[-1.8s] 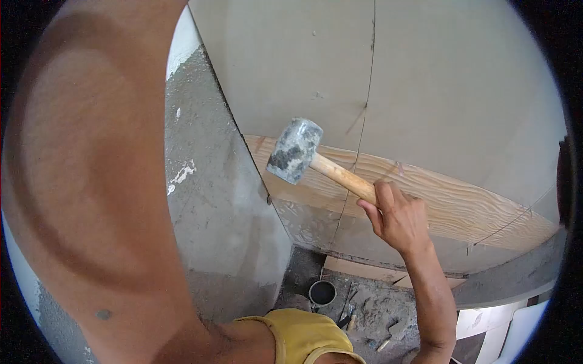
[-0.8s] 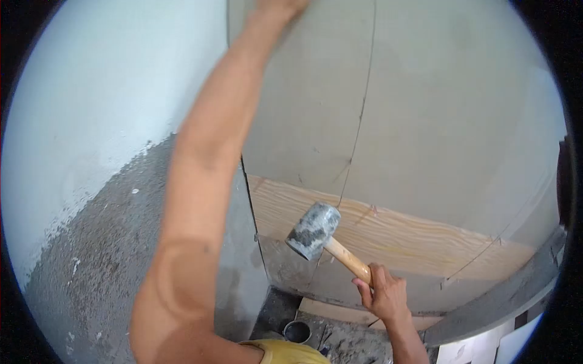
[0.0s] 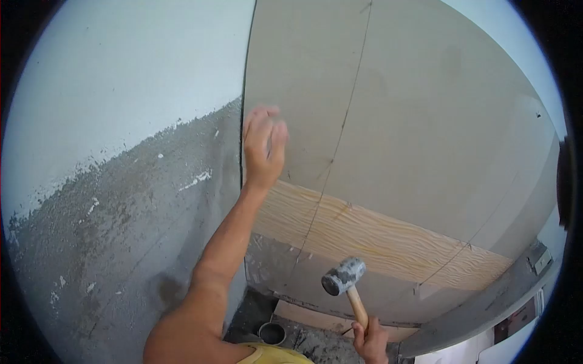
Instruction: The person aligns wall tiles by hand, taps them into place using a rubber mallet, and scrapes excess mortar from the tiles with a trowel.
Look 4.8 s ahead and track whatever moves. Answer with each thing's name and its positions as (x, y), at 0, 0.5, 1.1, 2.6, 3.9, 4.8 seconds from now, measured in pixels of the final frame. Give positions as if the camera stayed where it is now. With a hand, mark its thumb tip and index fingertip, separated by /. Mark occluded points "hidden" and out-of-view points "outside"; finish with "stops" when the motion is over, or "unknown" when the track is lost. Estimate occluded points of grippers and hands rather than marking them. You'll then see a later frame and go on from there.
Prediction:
rubber mallet with wooden handle: (352, 291) outside outside outside outside hidden
pointed metal trowel with pale handle: hidden outside outside outside (383, 346) (439, 14)
left hand: (290, 138)/(290, 135) outside outside outside outside (262, 300)/(264, 287)
right hand: (357, 330)/(367, 328) outside outside outside outside unknown

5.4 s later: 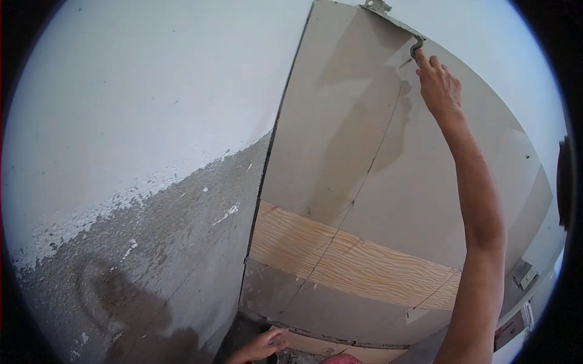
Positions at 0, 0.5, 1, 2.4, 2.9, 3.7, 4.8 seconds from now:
pointed metal trowel with pale handle: (414, 41) (433, 34) (429, 31) (451, 60) (466, 46) (462, 71) (464, 42)
left hand: (287, 342)/(286, 330) (303, 328)/(302, 315) (293, 336)/(293, 325) (300, 346)/(299, 334) (298, 346)/(297, 335) (298, 351)/(298, 339) (306, 351)/(307, 341)
right hand: (423, 72)/(421, 55) (440, 62)/(436, 46) (439, 50)/(434, 33) (456, 91)/(455, 73) (474, 66)/(472, 54) (474, 66)/(471, 73) (474, 33)/(482, 37)

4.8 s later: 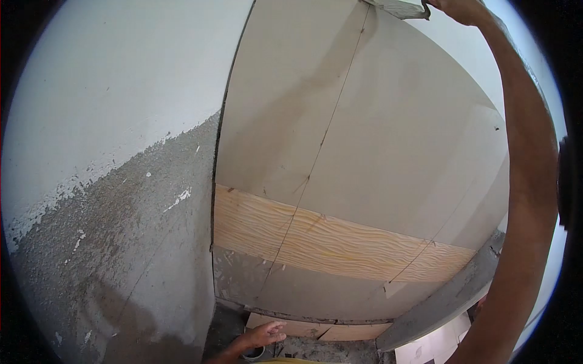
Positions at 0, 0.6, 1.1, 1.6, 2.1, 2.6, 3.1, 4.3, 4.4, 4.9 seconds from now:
pointed metal trowel with pale handle: (421, 9) (463, 33) outside (448, 21) (500, 63) outside outside outside outside outside
right hand: (432, 0)/(442, 5) (470, 18)/(484, 30) outside unknown

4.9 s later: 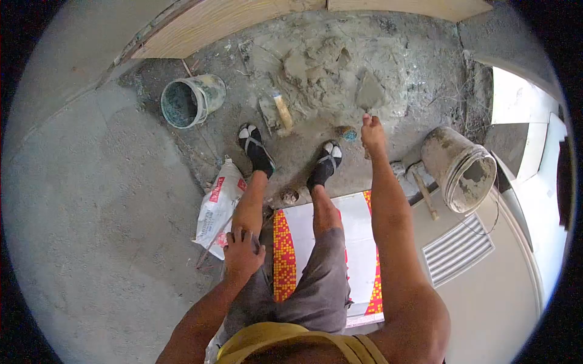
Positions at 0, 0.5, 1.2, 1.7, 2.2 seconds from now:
pointed metal trowel with pale handle: (368, 106) (346, 95) (367, 118) (368, 71) (359, 103)
left hand: (262, 248)/(248, 231) (283, 249)/(268, 236) (257, 278)/(255, 277) (244, 261)/(236, 262) (255, 251)/(251, 246)
right hand: (365, 115)/(368, 120) (348, 101)/(346, 107) (366, 139)/(376, 127) (365, 89)/(374, 82) (356, 119)/(365, 111)

